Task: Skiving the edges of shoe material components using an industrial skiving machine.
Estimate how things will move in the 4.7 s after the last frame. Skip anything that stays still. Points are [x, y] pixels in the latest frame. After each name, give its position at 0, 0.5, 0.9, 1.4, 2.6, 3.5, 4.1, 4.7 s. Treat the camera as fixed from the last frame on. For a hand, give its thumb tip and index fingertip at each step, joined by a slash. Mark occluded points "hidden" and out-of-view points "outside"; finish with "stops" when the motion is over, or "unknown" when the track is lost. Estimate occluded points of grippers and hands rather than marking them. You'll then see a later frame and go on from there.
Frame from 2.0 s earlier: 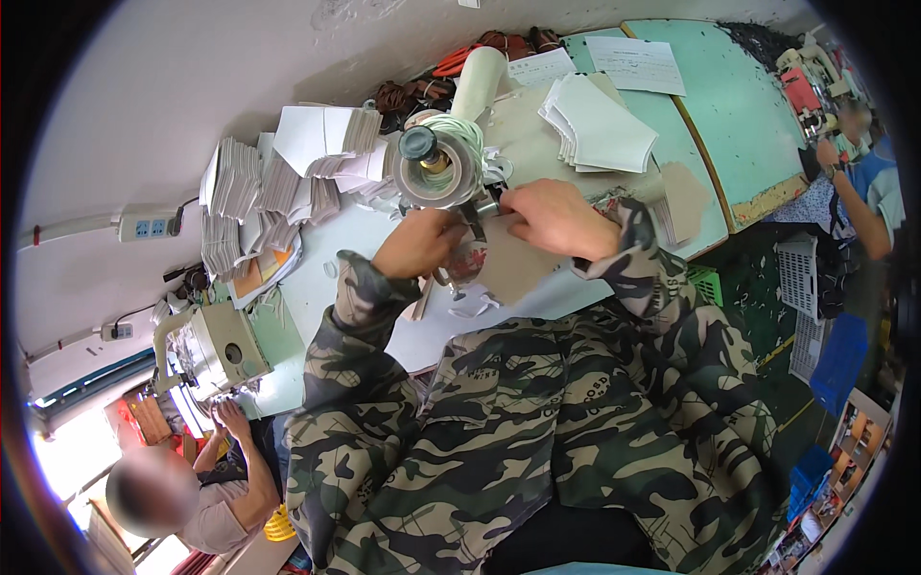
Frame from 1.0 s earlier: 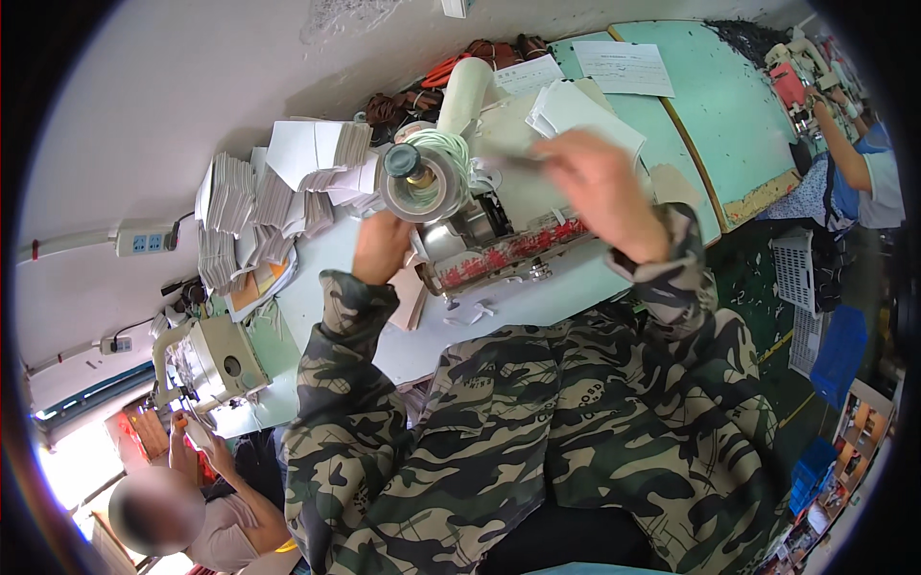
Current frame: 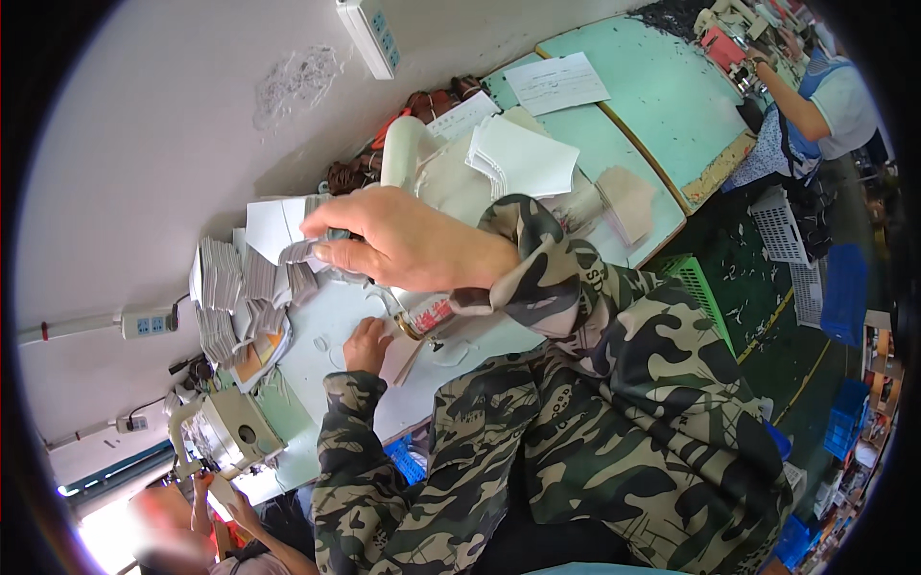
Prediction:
beige shoe material piece: [399, 356] [398, 354] [419, 342] [463, 308] [522, 157] stops
beige shoe material piece: hidden hidden hidden [390, 362] [390, 362] [415, 339] [465, 311] [411, 334]
left hand: [388, 340]/[381, 324] [385, 336]/[375, 329] [408, 310]/[412, 311] [418, 303]/[419, 309] [389, 344]/[377, 335] [404, 310]/[406, 318] [426, 313]/[429, 322] [402, 308]/[405, 316]
right hand: [320, 257]/[316, 232] [428, 233]/[419, 213] [464, 281]/[460, 266] [462, 285]/[464, 275] [484, 270]/[483, 248] [466, 291]/[461, 276] [464, 289]/[463, 279] [470, 306]/[471, 298]

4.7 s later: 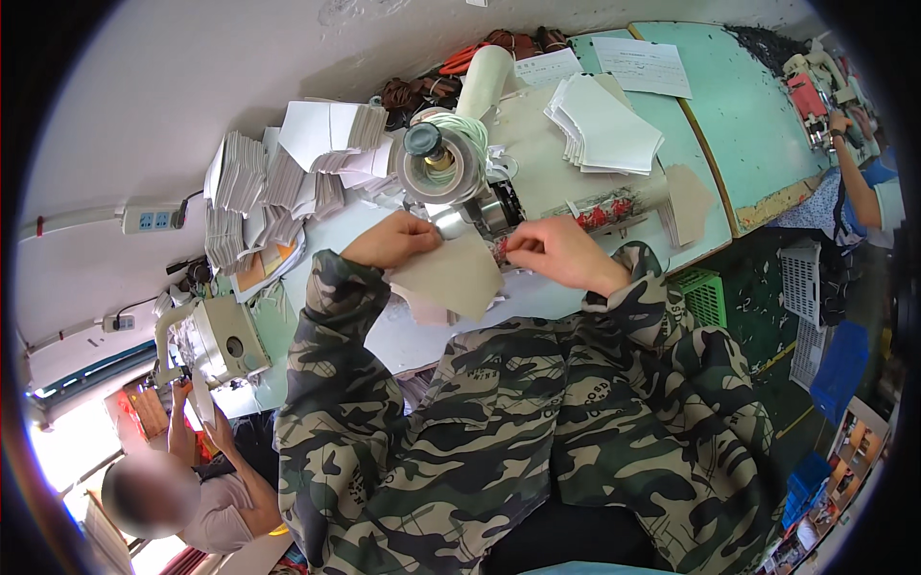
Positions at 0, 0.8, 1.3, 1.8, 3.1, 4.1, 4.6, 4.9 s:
beige shoe material piece: [450, 275] [614, 122] [614, 122] [614, 122] hidden hidden hidden hidden
beige shoe material piece: [427, 310] [426, 295] [435, 323] [489, 270] [601, 108] [612, 125] stops
left hand: [438, 244]/[437, 254] [412, 283]/[401, 267] [411, 295]/[411, 295] [469, 234]/[465, 239] [397, 265]/[384, 259] [411, 291]/[405, 272] [414, 289]/[403, 262] [415, 285]/[413, 275]
right hand: [514, 260]/[515, 252] [586, 171]/[588, 152] [533, 263]/[529, 241] [515, 225]/[509, 193] [607, 155]/[608, 134] [503, 230]/[502, 201] [504, 243]/[504, 228] [502, 269]/[504, 251]

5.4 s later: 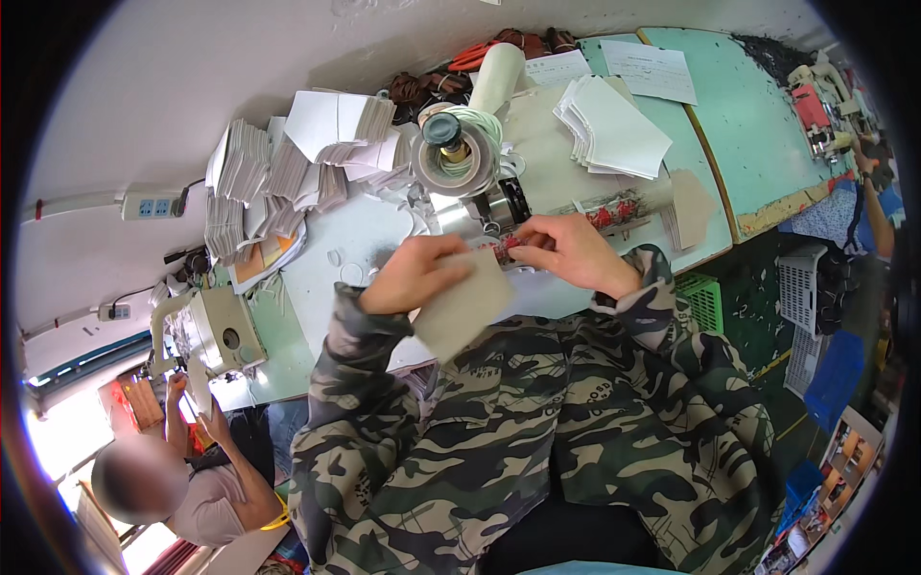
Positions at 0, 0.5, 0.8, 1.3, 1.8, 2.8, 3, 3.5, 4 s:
beige shoe material piece: [463, 305] [482, 271] [523, 263] [451, 268] [537, 190] [619, 128] stops
beige shoe material piece: hidden [418, 304] [418, 304] [418, 304] [418, 304] [456, 280] [500, 262] [461, 287] [492, 253]
left hand: [465, 268]/[465, 258] [469, 228]/[466, 230] [442, 225]/[438, 227] [441, 229]/[442, 239] [438, 215]/[435, 230] [447, 235]/[445, 238] [477, 222]/[471, 224] [453, 253]/[448, 266] [474, 220]/[475, 221]
right hand: [520, 257]/[524, 243] [517, 235]/[517, 204] [522, 248]/[524, 230] [517, 247]/[519, 238] [560, 182]/[551, 157] [523, 243]/[521, 222] [515, 220]/[509, 188] [505, 279]/[508, 277] [524, 217]/[519, 193]

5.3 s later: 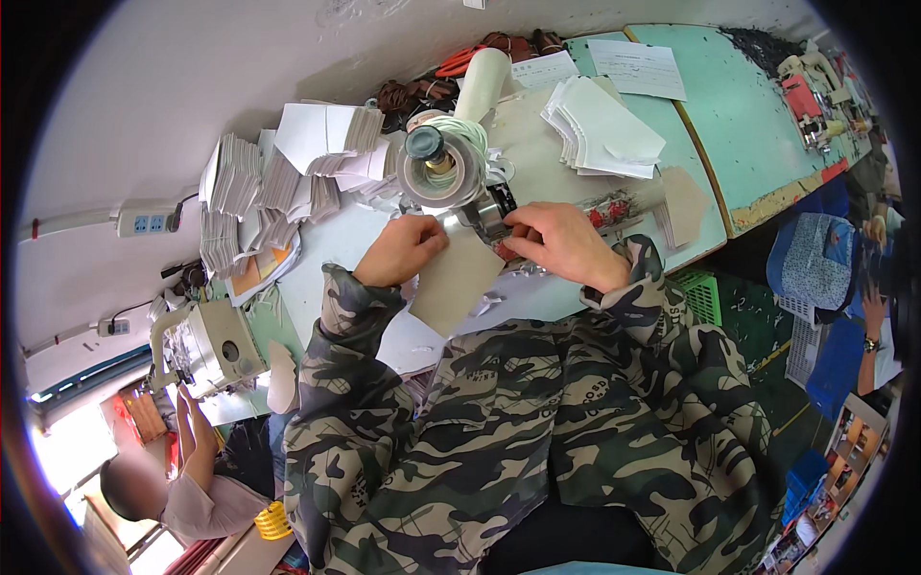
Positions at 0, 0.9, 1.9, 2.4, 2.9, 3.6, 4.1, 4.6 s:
beige shoe material piece: [456, 280] [453, 279] [497, 253] [494, 247] [519, 231] [580, 110] [615, 159] hidden
stack of white skived pieces: [602, 129] [602, 129] [602, 129] [602, 129] [602, 129] [575, 121] [590, 150] [504, 163]
small stack of tan pieces: [681, 207] [681, 207] [681, 207] [681, 207] [681, 207] [641, 209] [628, 210] [603, 142]
left hand: [441, 242]/[437, 241] [445, 253]/[443, 262] [477, 226]/[465, 225] [461, 220]/[455, 213] [465, 220]/[465, 220] [592, 150]/[554, 121] [577, 162]/[530, 122] [481, 193]/[464, 150]
right hand: [513, 246]/[512, 227] [505, 266]/[509, 259] [532, 229]/[518, 190] [526, 223]/[519, 180] [541, 208]/[541, 181] [574, 113]/[576, 102] [632, 210]/[654, 205] [604, 151]/[629, 103]

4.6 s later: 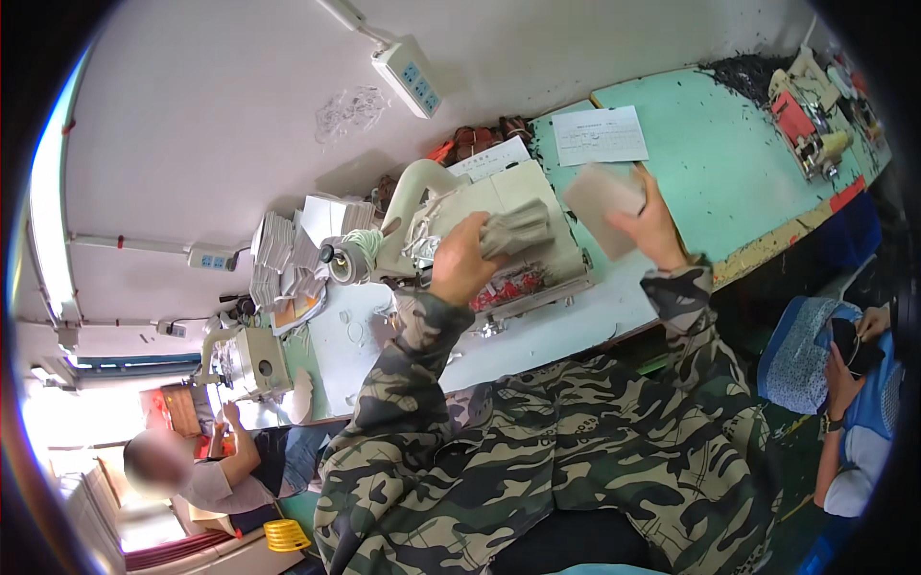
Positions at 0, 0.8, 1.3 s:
stack of white skived pieces: [515, 230] [526, 250] [423, 350]
small stack of tan pieces: [604, 208] [545, 263] [461, 380]
left hand: [501, 256]/[487, 218] [542, 273]/[520, 195] [444, 378]/[414, 336]
right hand: [609, 216]/[631, 170] [556, 277]/[530, 208] [477, 389]/[470, 326]

